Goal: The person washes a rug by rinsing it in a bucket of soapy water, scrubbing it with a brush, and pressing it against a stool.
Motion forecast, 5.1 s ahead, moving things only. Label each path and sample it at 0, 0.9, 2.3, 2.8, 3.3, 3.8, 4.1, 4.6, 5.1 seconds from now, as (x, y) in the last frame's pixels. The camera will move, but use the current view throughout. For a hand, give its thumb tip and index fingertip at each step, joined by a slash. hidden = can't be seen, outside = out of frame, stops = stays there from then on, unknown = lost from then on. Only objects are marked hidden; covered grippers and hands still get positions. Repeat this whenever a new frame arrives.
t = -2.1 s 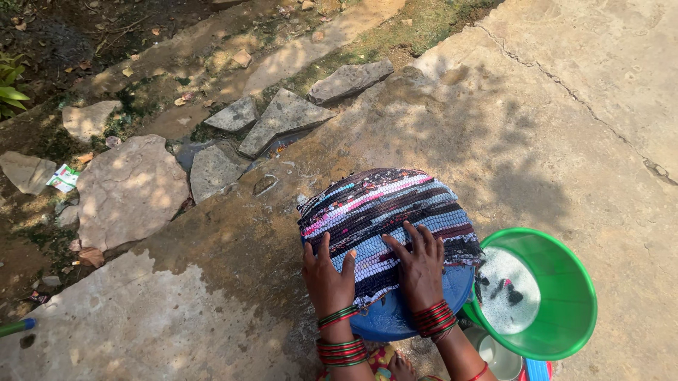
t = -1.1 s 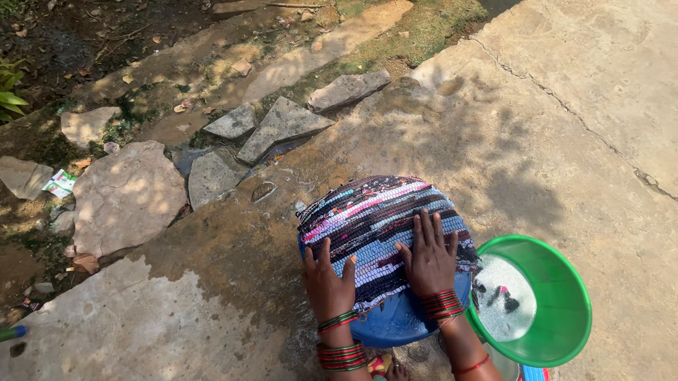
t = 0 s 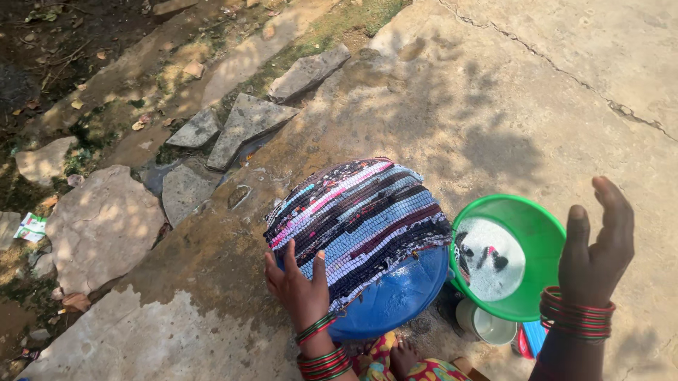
blue soap bar: (535, 337) (504, 335) (604, 258) (340, 188) (349, 147) (372, 159) (351, 246) (470, 210) (566, 269)
left hand: (322, 254)/(290, 241) (583, 336)/(582, 295) (559, 281)/(561, 258) (318, 239)/(303, 225) (331, 262)/(291, 241) (325, 253)/(283, 239) (328, 246)/(289, 233) (330, 240)/(293, 227) (324, 245)/(281, 222)
right hand: (579, 205)/(596, 189) (535, 337)/(560, 334) (632, 248)/(630, 237) (342, 213)/(344, 172) (347, 160)/(348, 134) (370, 177)/(373, 149) (358, 265)/(352, 234) (464, 205)/(463, 191) (564, 255)/(546, 261)

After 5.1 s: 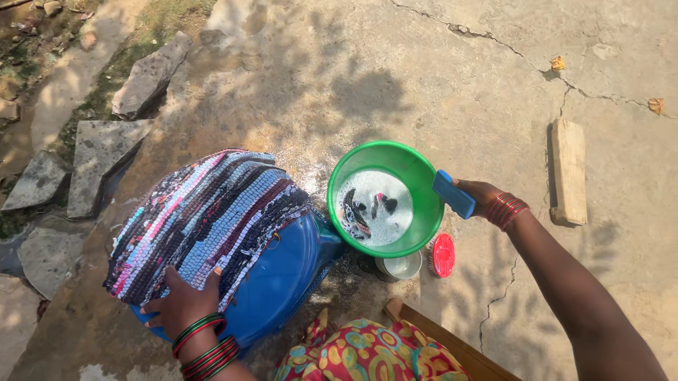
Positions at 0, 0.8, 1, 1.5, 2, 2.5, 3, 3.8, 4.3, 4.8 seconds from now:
blue soap bar: (453, 195) (477, 236) (463, 243) (467, 240) (442, 247) stops
left hand: (221, 270)/(164, 267) (203, 292)/(144, 280) (199, 296)/(136, 286) (189, 311)/(133, 291) (210, 293)/(159, 278) (214, 264)/(175, 257) (188, 271)/(147, 272) (195, 279)/(158, 273) (199, 271)/(173, 260) (194, 280)/(166, 264)
right hand: (454, 180)/(444, 190) (458, 238)/(470, 230) (445, 260)/(462, 243) (446, 263)/(468, 245) (485, 231)/(509, 225) (190, 200)/(185, 155) (209, 251)/(189, 214) (185, 206)/(174, 170) (235, 285)/(211, 252) (377, 180)/(372, 189)

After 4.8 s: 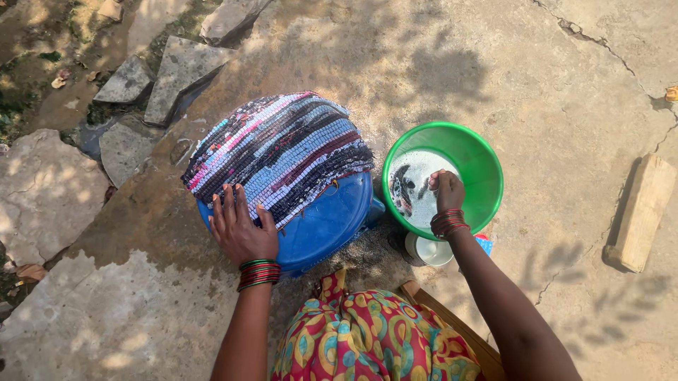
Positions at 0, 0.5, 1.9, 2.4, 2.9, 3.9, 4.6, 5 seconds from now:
left hand: (258, 207)/(239, 186) (258, 210)/(240, 190) (259, 211)/(241, 188) (264, 210)/(244, 190) (260, 209)/(241, 190) (261, 208)/(246, 189) (251, 171)/(225, 144) (281, 192)/(258, 164)
right hand: (442, 168)/(433, 176) (442, 204)/(435, 214) (431, 123)/(429, 131) (255, 162)/(244, 147) (260, 169)/(255, 140) (263, 167)/(257, 140) (281, 163)/(279, 131) (282, 159)/(278, 131)

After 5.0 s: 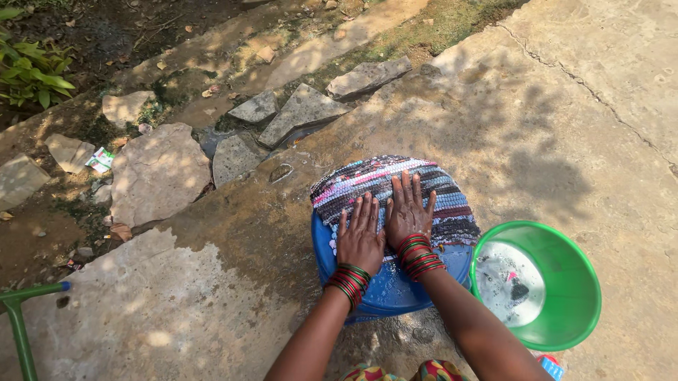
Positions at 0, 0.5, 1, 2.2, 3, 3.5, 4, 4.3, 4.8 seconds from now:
left hand: (383, 230)/(373, 198) (379, 224)/(369, 192) (382, 231)/(366, 199) (363, 228)/(351, 201) (352, 237)/(320, 215) (353, 235)/(316, 216) (346, 236)/(315, 218) (339, 237)/(314, 220) (336, 236)/(314, 218)
right hand: (391, 201)/(397, 176) (390, 200)/(396, 175) (390, 199)/(395, 175) (383, 199)/(394, 175) (334, 213)/(333, 182) (300, 192)/(301, 165) (338, 186)/(345, 156) (390, 182)/(403, 152) (367, 226)/(376, 194)

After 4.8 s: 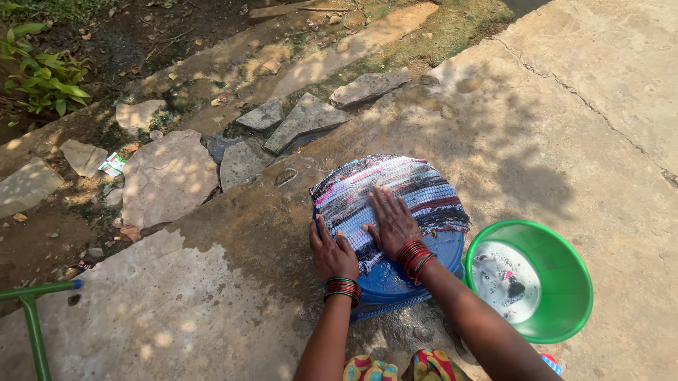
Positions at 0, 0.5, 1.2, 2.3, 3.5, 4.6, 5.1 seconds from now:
left hand: (336, 230)/(315, 214) (337, 230)/(315, 212) (334, 227)/(312, 212) (336, 232)/(315, 213) (340, 233)/(319, 214) (355, 223)/(324, 219) (352, 212)/(329, 204)
right hand: (366, 222)/(374, 191) (352, 243)/(360, 213) (396, 210)/(414, 183) (347, 203)/(348, 174) (378, 172)/(391, 145) (443, 209)/(458, 197) (447, 189)/(453, 176)

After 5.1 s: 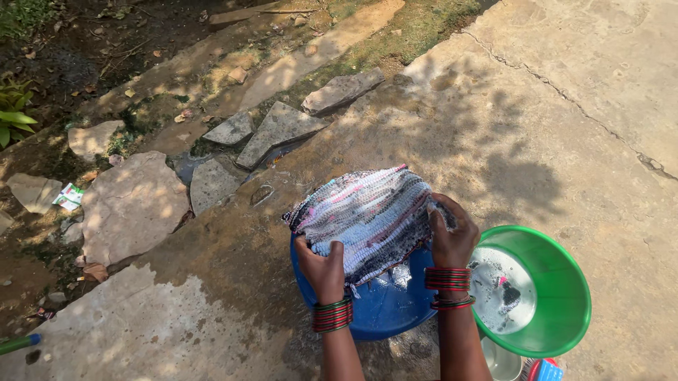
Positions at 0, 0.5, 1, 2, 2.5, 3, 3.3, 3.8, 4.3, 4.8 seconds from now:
striped woven rag rug: (363, 223) (359, 257) (361, 247) (362, 248) (365, 250) (358, 246) stops
left hand: (334, 240)/(308, 234) (303, 268)/(275, 260) (363, 260)/(334, 241) (364, 258)/(338, 242) (363, 260)/(336, 244) (385, 275)/(356, 243) (405, 301)/(361, 242) (402, 293)/(368, 247) (379, 281)/(369, 250) (378, 274)/(369, 249)
right hand: (433, 210)/(438, 196) (440, 268)/(432, 257) (404, 233)/(432, 212) (403, 242)/(418, 227) (450, 236)/(454, 220) (375, 258)/(384, 222) (392, 198)/(408, 173) (396, 205)/(415, 172) (399, 221)/(418, 185) (383, 255)/(391, 215)

